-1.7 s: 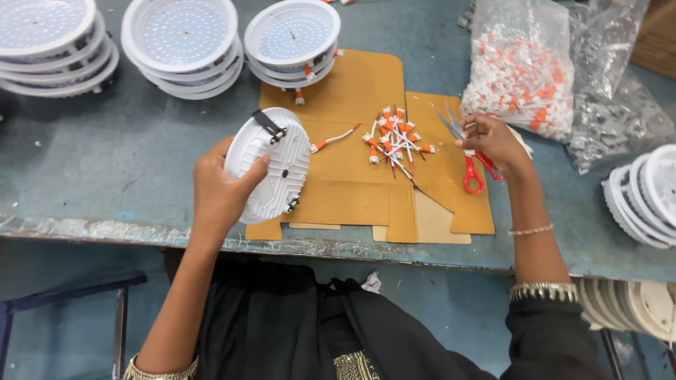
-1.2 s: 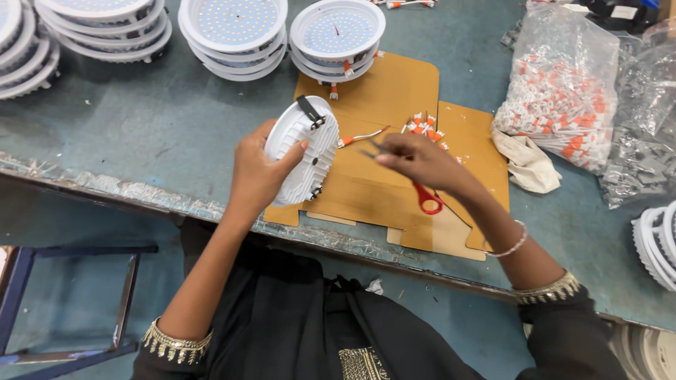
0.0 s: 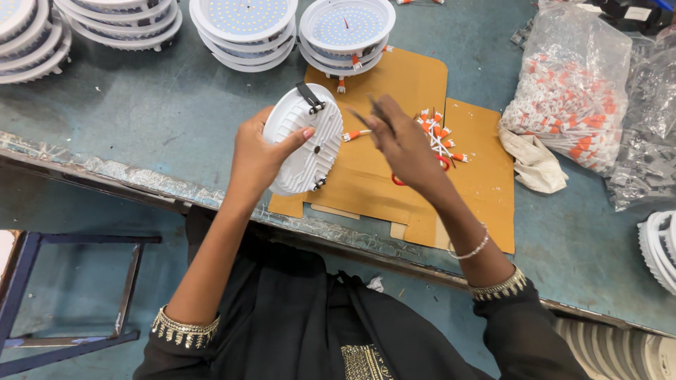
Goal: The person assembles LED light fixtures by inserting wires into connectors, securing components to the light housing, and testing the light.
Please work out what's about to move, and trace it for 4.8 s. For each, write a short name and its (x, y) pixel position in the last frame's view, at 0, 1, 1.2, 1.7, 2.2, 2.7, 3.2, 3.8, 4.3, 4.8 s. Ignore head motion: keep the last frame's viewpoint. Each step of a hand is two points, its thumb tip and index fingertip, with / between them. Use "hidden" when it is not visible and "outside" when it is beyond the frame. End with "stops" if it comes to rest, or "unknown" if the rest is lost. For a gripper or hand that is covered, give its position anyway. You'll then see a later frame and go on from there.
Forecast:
round white LED light fixture: (303, 139) (283, 139) (279, 135) (275, 136) (273, 141) (259, 142) (271, 143) (258, 140) (269, 152) (280, 163)
red-handled scissors: (393, 142) (353, 154) (346, 148) (338, 164) (332, 152) (318, 173) (329, 160) (333, 174) (339, 176) (346, 191)
left hand: (312, 131)/(302, 120) (282, 122)/(271, 114) (280, 121)/(270, 115) (278, 124)/(270, 118) (274, 129)/(265, 121) (262, 132)/(253, 124) (273, 135)/(265, 126) (256, 130)/(248, 119) (250, 147)/(250, 134) (286, 165)/(278, 155)
right hand: (368, 118)/(376, 123) (319, 151)/(329, 150) (319, 151)/(323, 147) (310, 146)/(322, 163) (308, 155)/(312, 154) (293, 153)/(302, 170) (302, 160)/(311, 159) (307, 151)/(317, 168) (306, 166)/(321, 170) (315, 189)/(317, 186)

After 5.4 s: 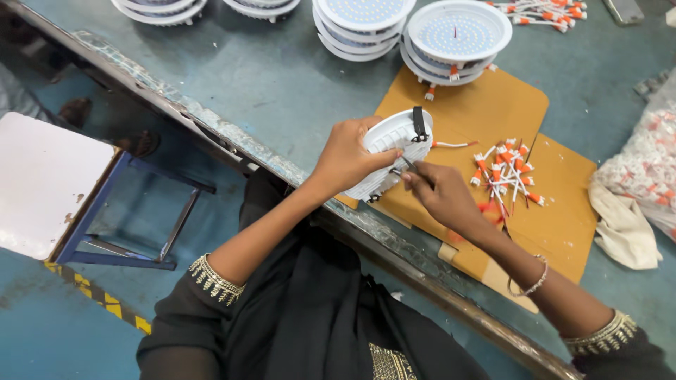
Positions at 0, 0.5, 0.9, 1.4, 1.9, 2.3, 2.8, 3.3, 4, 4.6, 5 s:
round white LED light fixture: (389, 154) (386, 162) (379, 166) (382, 174) (375, 170) (408, 158) (392, 169) (385, 171) (387, 174) (395, 177) (402, 177)
red-handled scissors: (446, 193) (444, 203) (433, 213) (595, 222) (592, 226) stops
white wire with orange connector: hidden hidden hidden hidden hidden (539, 128) (477, 171) (475, 200) (472, 262) (459, 180) (477, 193)
left hand: (398, 154)/(390, 139) (392, 164)/(383, 148) (385, 172)/(374, 158) (385, 184)/(369, 174) (375, 181)/(364, 169) (407, 154)/(404, 140) (388, 163)/(382, 144) (382, 165)/(378, 145) (384, 169)/(380, 150) (393, 170)/(385, 153) (400, 170)/(394, 153)
right hand: (405, 176)/(407, 177) (404, 194)/(403, 187) (388, 193)/(387, 186) (557, 196)/(559, 192) (520, 188)/(522, 188) (519, 165)/(512, 153) (465, 204)/(452, 200) (513, 287)/(507, 274) (493, 281)/(484, 271) (454, 214)/(438, 208) (494, 215)/(486, 204)

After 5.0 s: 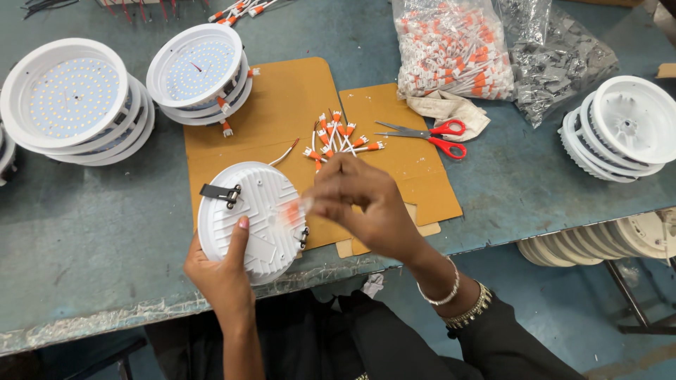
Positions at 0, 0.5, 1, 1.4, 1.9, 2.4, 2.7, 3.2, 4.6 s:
white wire with orange connector: (295, 210) (332, 206) (333, 174) (319, 182) (311, 218) (320, 203) (319, 215) (329, 202) (297, 163)
left hand: (244, 221)/(230, 209) (245, 218)/(233, 212) (241, 213)/(234, 207) (240, 214)/(233, 206) (241, 214)/(234, 208) (246, 214)/(239, 211) (252, 215)/(244, 212) (247, 215)/(238, 210) (251, 209)/(241, 203)
right hand: (319, 218)/(310, 210) (301, 234)/(289, 230) (302, 199)/(302, 193) (285, 203)/(284, 198) (281, 214)/(279, 208) (279, 211)/(279, 205) (280, 218)/(281, 211) (290, 215)/(287, 209) (278, 201)/(292, 200)

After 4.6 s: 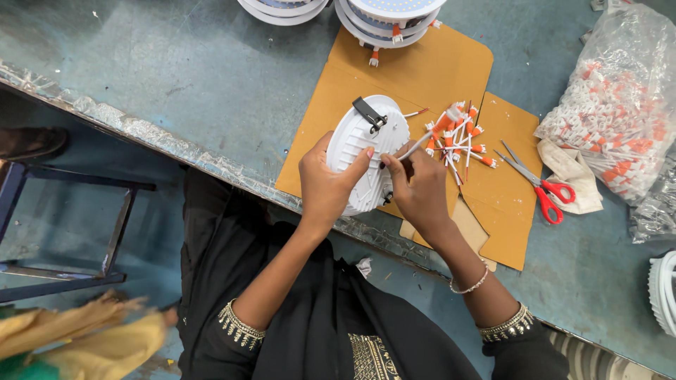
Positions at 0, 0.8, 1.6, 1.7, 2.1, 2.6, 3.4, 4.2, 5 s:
round white LED light fixture: (368, 155) (366, 154) (396, 174) (399, 190) (398, 211) (387, 217) (379, 217) (382, 219) (390, 217)
white wire with orange connector: (426, 137) (424, 150) (424, 235) hidden hidden hidden hidden hidden hidden
left hand: (370, 150)/(361, 140) (368, 146)/(360, 134) (395, 216)/(402, 192) (394, 230)/(398, 224) (372, 239)/(390, 222) (365, 251)/(372, 241) (354, 256)/(365, 250) (358, 256)/(366, 252) (360, 255)/(365, 252)
right hand: (385, 158)/(395, 165) (387, 163)/(389, 159) (430, 192)/(416, 170) (441, 196)/(425, 179) (444, 213)/(424, 196) unknown

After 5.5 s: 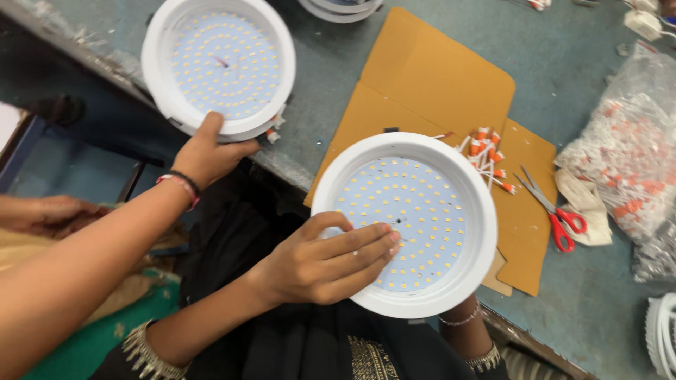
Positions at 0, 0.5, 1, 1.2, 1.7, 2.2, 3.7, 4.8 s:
round white LED light fixture: (405, 225) (434, 205) (384, 191) (381, 192) (388, 224) (389, 214) (390, 224) (391, 228)
left hand: (378, 256)/(385, 252) (386, 242)/(395, 234) (342, 229)/(354, 216) (347, 228)/(357, 215) (356, 248)/(360, 250) (360, 246)/(365, 245) (359, 254)/(367, 249) (359, 255)/(365, 252)
right hand: (451, 237)/(435, 216) (436, 202)/(422, 184) (409, 209)/(393, 192) (410, 217)/(394, 201) (431, 237)/(416, 221) (425, 235)/(411, 220) (425, 238)/(413, 224) (425, 239)/(415, 227)

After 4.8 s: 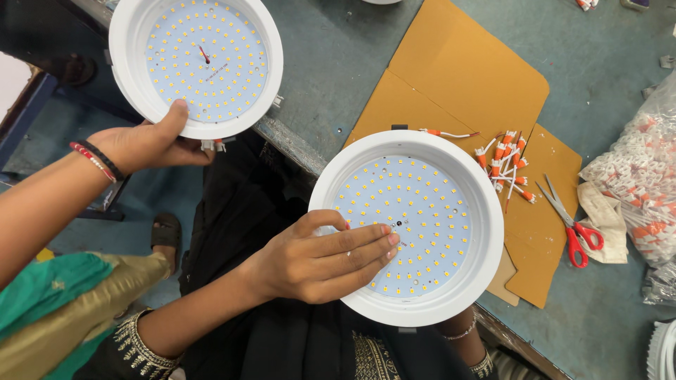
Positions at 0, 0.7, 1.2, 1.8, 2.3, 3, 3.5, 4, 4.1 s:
round white LED light fixture: (407, 228) (412, 233) (458, 191) (442, 180) (395, 162) (394, 184) (386, 202) (366, 160) (370, 159)
left hand: (377, 256)/(384, 255) (382, 259)/(394, 258) (404, 239)/(419, 232) (382, 240)/(402, 229) (342, 217)/(359, 208) (352, 219)/(370, 210) (352, 230)/(366, 224) (362, 191)/(358, 171) (365, 178)/(360, 159)
right hand: (437, 241)/(427, 228) (436, 242)/(427, 231) (453, 237)/(449, 225) (439, 205)/(436, 193) (390, 152)/(390, 143) (418, 190)/(417, 181) (409, 202)/(410, 194) (385, 192)/(388, 199) (400, 194)/(401, 202)

